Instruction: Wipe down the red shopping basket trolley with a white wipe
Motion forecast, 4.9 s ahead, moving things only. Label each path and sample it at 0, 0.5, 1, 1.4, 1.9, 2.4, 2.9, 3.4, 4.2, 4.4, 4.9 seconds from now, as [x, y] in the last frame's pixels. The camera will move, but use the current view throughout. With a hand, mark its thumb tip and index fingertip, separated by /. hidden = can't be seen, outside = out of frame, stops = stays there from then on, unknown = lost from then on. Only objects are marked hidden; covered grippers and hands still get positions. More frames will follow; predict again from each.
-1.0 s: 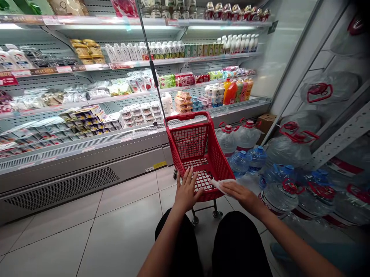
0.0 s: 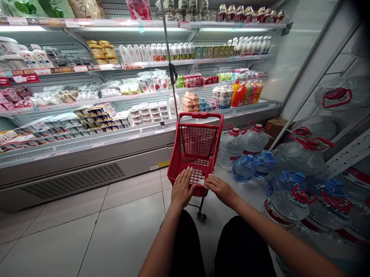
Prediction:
red shopping basket trolley: [195, 156] [196, 160] [201, 161] [205, 162] [205, 162] [205, 162] [204, 161] [204, 161] [203, 157] [203, 159] [210, 157]
white wipe: [205, 182] [200, 168] [204, 172] [239, 150] [252, 147] [211, 163] [243, 147] [224, 158] [203, 177] [209, 176] [223, 168]
left hand: [196, 184]/[192, 169] [174, 180]/[170, 168] [204, 190]/[193, 172] [190, 180]/[183, 165] [203, 183]/[201, 168] [205, 184]/[201, 168] [206, 184]/[202, 168] [198, 184]/[197, 169] [202, 197]/[194, 179] [195, 200]/[192, 178] [199, 184]/[192, 167]
right hand: [210, 186]/[202, 184] [212, 175]/[199, 171] [217, 182]/[205, 175] [248, 163]/[237, 152] [262, 161]/[250, 148] [225, 173]/[212, 165] [247, 160]/[239, 147] [231, 170]/[220, 161] [204, 193]/[196, 182] [216, 188]/[207, 178] [225, 178]/[219, 167]

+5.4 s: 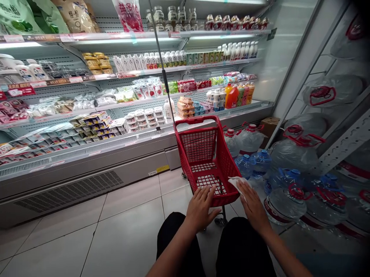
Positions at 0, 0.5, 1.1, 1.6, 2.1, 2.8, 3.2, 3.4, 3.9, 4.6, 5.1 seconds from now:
red shopping basket trolley: [205, 164] [210, 166] [211, 166] [211, 164] [212, 159] [210, 163] [208, 163] [208, 164] [207, 161] [201, 161] [196, 161]
white wipe: [236, 183] [240, 193] [250, 182] [234, 171] [200, 160] [209, 166] [222, 169] [241, 171] [221, 168] [222, 179] [223, 187]
left hand: [221, 211]/[216, 187] [216, 198]/[218, 177] [198, 178]/[198, 162] [193, 168]/[193, 153] [197, 170]/[200, 153] [197, 173]/[196, 159] [197, 175]/[200, 161] [199, 177]/[202, 164] [191, 172]/[196, 158] [199, 176]/[202, 163] [201, 182]/[195, 168]
right hand: [241, 197]/[237, 182] [235, 209]/[233, 192] [244, 194]/[248, 179] [231, 187]/[231, 174] [189, 171]/[187, 158] [212, 175]/[205, 163] [228, 179]/[219, 167] [244, 179]/[238, 167] [227, 178]/[218, 166] [230, 191]/[221, 177] [230, 199]/[221, 190]

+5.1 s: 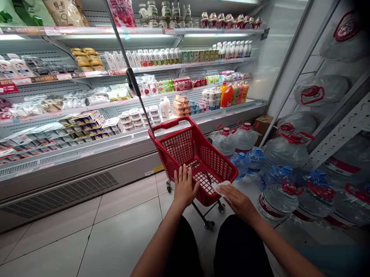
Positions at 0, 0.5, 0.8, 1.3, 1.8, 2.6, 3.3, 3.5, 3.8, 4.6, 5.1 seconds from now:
red shopping basket trolley: [193, 161] [192, 161] [191, 162] [195, 163] [197, 161] [202, 167] [202, 170] [200, 169] [198, 170] [199, 168] [195, 168]
white wipe: [220, 186] [223, 183] [204, 193] [208, 179] [193, 187] [209, 173] [218, 175] [255, 155] [254, 147] [241, 158] [248, 150]
left hand: [198, 182]/[192, 168] [185, 178]/[183, 164] [173, 178]/[172, 166] [177, 185]/[173, 172] [196, 197]/[185, 177] [195, 195]/[183, 176] [215, 193]/[210, 174] [213, 191]/[208, 173] [213, 192]/[207, 173] [213, 189]/[209, 172] [200, 184]/[199, 170]
right hand: [226, 198]/[217, 189] [223, 192]/[215, 185] [212, 206]/[200, 198] [214, 188]/[204, 181] [199, 196]/[188, 191] [219, 182]/[206, 174] [231, 188]/[216, 182] [269, 164]/[261, 149] [256, 161]/[248, 148] [243, 173]/[230, 162] [254, 162]/[241, 152]

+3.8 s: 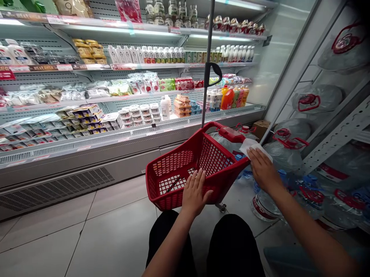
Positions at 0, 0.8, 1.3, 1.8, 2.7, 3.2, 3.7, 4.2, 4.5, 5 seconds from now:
red shopping basket trolley: [197, 168] [197, 167] [193, 166] [186, 161] [186, 163] [189, 161] [187, 161] [188, 159] [186, 159] [178, 159]
white wipe: [252, 148] [239, 159] [246, 151] [221, 159] [249, 174] [207, 169] [210, 151] [214, 142] [203, 153] [204, 151]
left hand: [210, 190]/[206, 172] [211, 188]/[207, 171] [198, 183]/[197, 168] [212, 181]/[207, 163] [206, 187]/[201, 169] [188, 179]/[194, 174] [213, 180]/[203, 164] [204, 176]/[204, 160] [186, 173]/[184, 158] [184, 171]/[178, 154]
right hand: [253, 163]/[246, 149] [240, 173]/[229, 162] [251, 164]/[240, 153] [239, 173]/[220, 165] [264, 173]/[255, 163] [219, 177]/[207, 171] [222, 163]/[214, 152] [224, 149]/[216, 141] [213, 168]/[204, 155] [212, 156]/[206, 152]

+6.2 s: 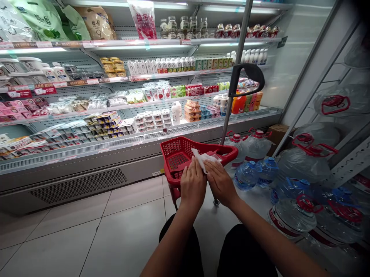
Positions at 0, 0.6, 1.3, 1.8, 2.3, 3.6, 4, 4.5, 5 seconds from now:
red shopping basket trolley: [193, 164] [195, 162] [204, 170] [211, 168] [214, 162] [210, 169] [209, 164] [205, 163] [202, 161]
white wipe: [203, 159] [214, 155] [254, 165] [224, 167] [210, 172] [218, 190] [217, 188] [218, 193] [212, 190]
left hand: [205, 174]/[199, 158] [207, 185]/[199, 161] [200, 183]/[197, 168] [204, 187]/[205, 174] [188, 186]/[185, 176] [191, 202]/[193, 180] [200, 197]/[198, 175] [207, 202]/[208, 181] [206, 196]/[209, 179]
right hand: [209, 176]/[200, 162] [223, 165]/[213, 157] [247, 179]/[242, 164] [229, 180]/[219, 169] [210, 182]/[203, 171] [217, 196]/[211, 186] [222, 195]/[215, 184] [227, 199]/[214, 188] [214, 200]/[208, 187]

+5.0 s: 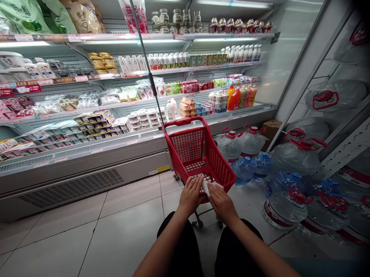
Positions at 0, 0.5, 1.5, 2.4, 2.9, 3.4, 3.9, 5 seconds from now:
red shopping basket trolley: [198, 159] [199, 161] [211, 167] [218, 167] [219, 166] [212, 166] [211, 164] [200, 160]
white wipe: [208, 188] [226, 182] [218, 176] [213, 169] [208, 168] [249, 177] [212, 171] [219, 194]
left hand: [203, 194]/[205, 177] [205, 190]/[206, 170] [201, 177]/[201, 162] [198, 172]/[198, 158] [205, 177]/[205, 161] [197, 175]/[200, 162] [203, 180]/[207, 165] [209, 188]/[205, 174]
right hand: [210, 197]/[204, 185] [227, 193]/[228, 179] [218, 187]/[216, 174] [218, 180]/[215, 167] [210, 178]/[208, 165] [252, 191]/[253, 177] [215, 181]/[212, 170] [227, 204]/[217, 194]

